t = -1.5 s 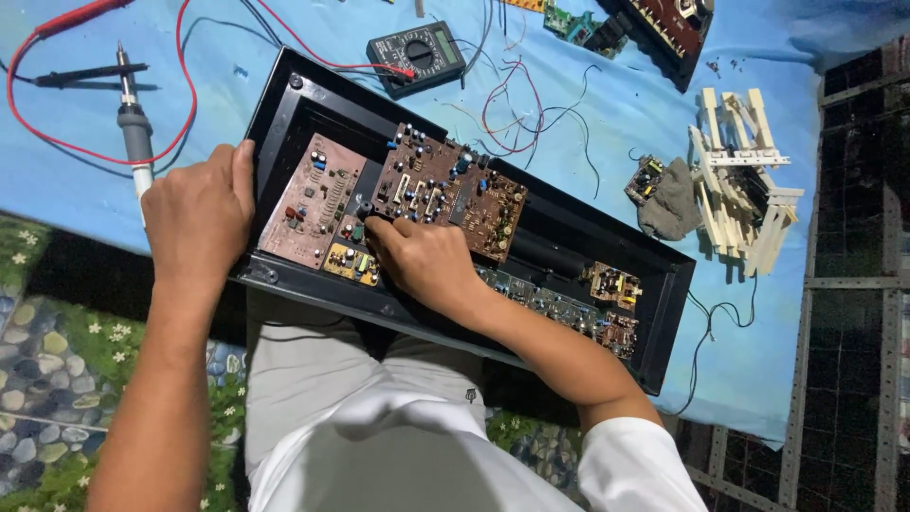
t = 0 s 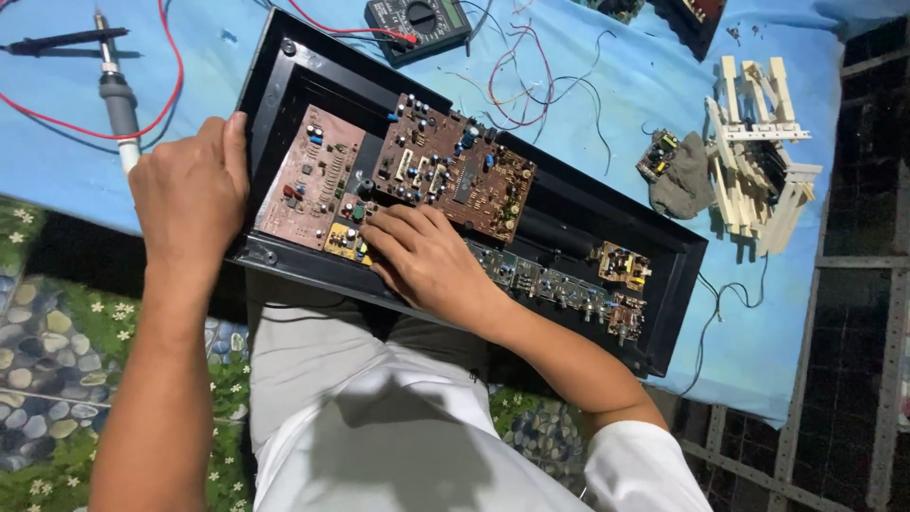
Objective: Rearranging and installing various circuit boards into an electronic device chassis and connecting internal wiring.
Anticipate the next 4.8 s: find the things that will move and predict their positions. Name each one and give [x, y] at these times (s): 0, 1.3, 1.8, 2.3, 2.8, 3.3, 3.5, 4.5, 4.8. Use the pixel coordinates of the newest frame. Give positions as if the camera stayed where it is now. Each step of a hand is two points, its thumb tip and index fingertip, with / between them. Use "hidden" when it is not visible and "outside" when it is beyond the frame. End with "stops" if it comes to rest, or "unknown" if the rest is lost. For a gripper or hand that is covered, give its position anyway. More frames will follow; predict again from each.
left hand: [231, 116]/[215, 156] [230, 121]/[217, 161] [232, 126]/[217, 167] [231, 122]/[216, 167] [232, 128]/[217, 169] [226, 128]/[213, 175] [225, 127]/[211, 175] [228, 129]/[214, 176] [227, 131]/[216, 167]
right hand: [374, 260]/[365, 223] [395, 264]/[395, 206] [392, 269]/[392, 229] [386, 258]/[383, 226] [392, 285]/[388, 257] [398, 286]/[394, 261] [399, 286]/[397, 260] [386, 262]/[383, 234] [380, 271]/[365, 237]

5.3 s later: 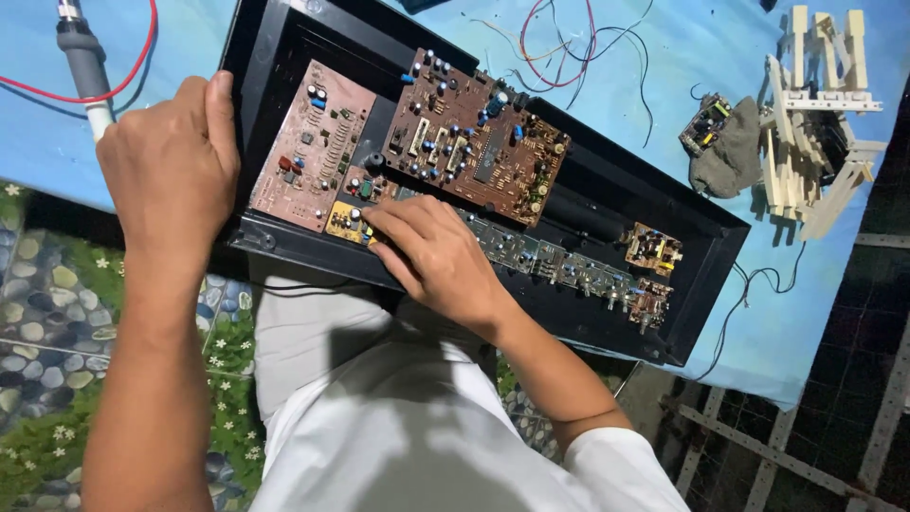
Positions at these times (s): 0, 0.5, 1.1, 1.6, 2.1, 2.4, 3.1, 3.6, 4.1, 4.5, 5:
right hand: [375, 245]/[371, 209] [371, 240]/[378, 196] [302, 209]/[320, 133] [287, 195]/[306, 131] [294, 207]/[302, 134] [377, 228]/[378, 189] [393, 235]/[388, 193] [404, 240]/[394, 201] [407, 249]/[385, 203] stops

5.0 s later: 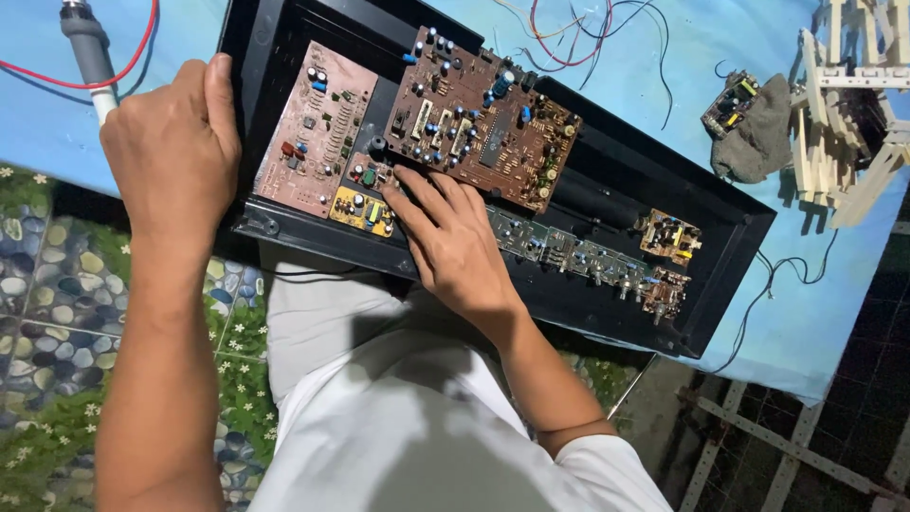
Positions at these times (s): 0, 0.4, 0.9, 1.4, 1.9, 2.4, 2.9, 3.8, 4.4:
small brown circuit board with a green coil: [371, 175] [372, 173] [382, 201] stops
left hand: [212, 59]/[203, 110] [212, 56]/[204, 108] [168, 89]/[161, 126] unknown
right hand: [409, 232]/[387, 185] [412, 235]/[390, 185] [463, 307]/[463, 279] [660, 380]/[668, 367] [717, 377]/[738, 367] [678, 365]/[702, 346] [645, 359]/[680, 332] [580, 354]/[609, 313] [561, 333]/[577, 303]

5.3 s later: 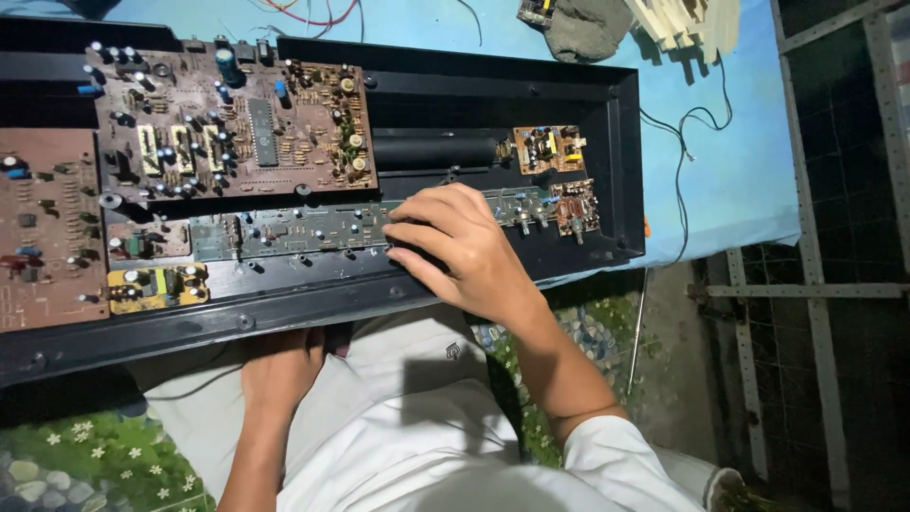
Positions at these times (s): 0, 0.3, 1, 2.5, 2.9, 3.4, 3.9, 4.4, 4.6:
thin black wire: [461, 3] [461, 3] [461, 3] [461, 3] [461, 3] [461, 3] outside outside outside
left hand: [309, 330]/[296, 316] [310, 330]/[297, 315] [318, 332]/[305, 316] [326, 345]/[312, 327] [330, 346]/[318, 331] [334, 325]/[324, 312] [332, 330]/[325, 321] [311, 347]/[315, 352] [296, 348]/[294, 351]
right hand: [389, 250]/[386, 229] [390, 247]/[388, 225] [409, 246]/[407, 226] [535, 229]/[538, 206] [546, 222]/[556, 192] outside outside outside outside

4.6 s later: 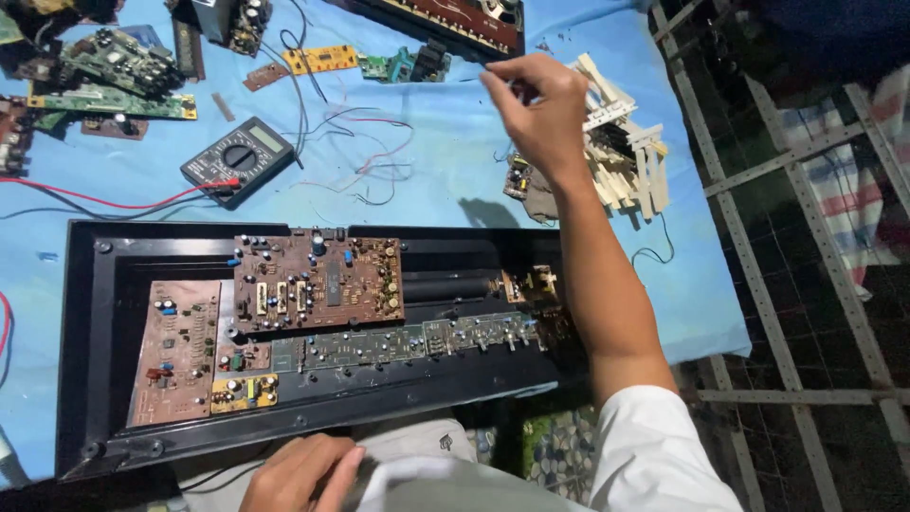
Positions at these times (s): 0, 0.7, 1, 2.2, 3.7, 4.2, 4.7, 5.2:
thin black wire: [452, 81] [533, 127] [549, 138] [562, 171] [482, 439] [521, 458] [495, 458] [491, 436]
left hand: [355, 458]/[353, 460] [333, 341]/[326, 316] [396, 145]/[350, 103] [494, 169]/[477, 194] outside [474, 506]/[454, 507] [427, 508]/[418, 509] outside
right hand: [495, 68]/[493, 70] [509, 65]/[509, 61] [525, 58]/[524, 52] [563, 153]/[564, 147] [635, 382]/[643, 377] [565, 429]/[573, 419] [621, 368]/[625, 370] [481, 480]/[468, 467]

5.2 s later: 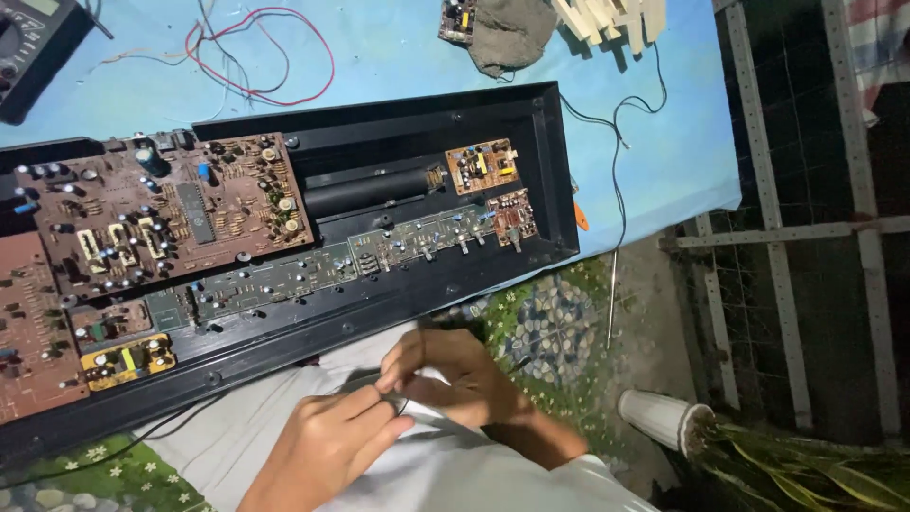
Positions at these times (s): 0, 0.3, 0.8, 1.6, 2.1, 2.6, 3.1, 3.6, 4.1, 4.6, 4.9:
thin black wire: [422, 346] [416, 368] [388, 382] [434, 346] [412, 368] [415, 380] [405, 360] [416, 326] [406, 303] [411, 301] [448, 298]
left hand: [402, 424]/[386, 427] [378, 404]/[374, 376] [374, 400]/[370, 378] [322, 410]/[323, 404] [349, 406]/[351, 395] [356, 394]/[357, 384] [331, 377]/[328, 369] [300, 374]/[299, 360] [260, 359]/[266, 353] [348, 365]/[333, 318] [376, 332]/[356, 271]
right hand: [408, 396]/[391, 385] [429, 356]/[406, 367] [397, 389]/[392, 384] [544, 291]/[540, 270] [453, 332]/[449, 300] [458, 383]/[450, 384] [470, 391]/[464, 382] [520, 302]/[516, 283] [539, 269]/[539, 254] [476, 320]/[474, 303] [508, 314]/[511, 295]

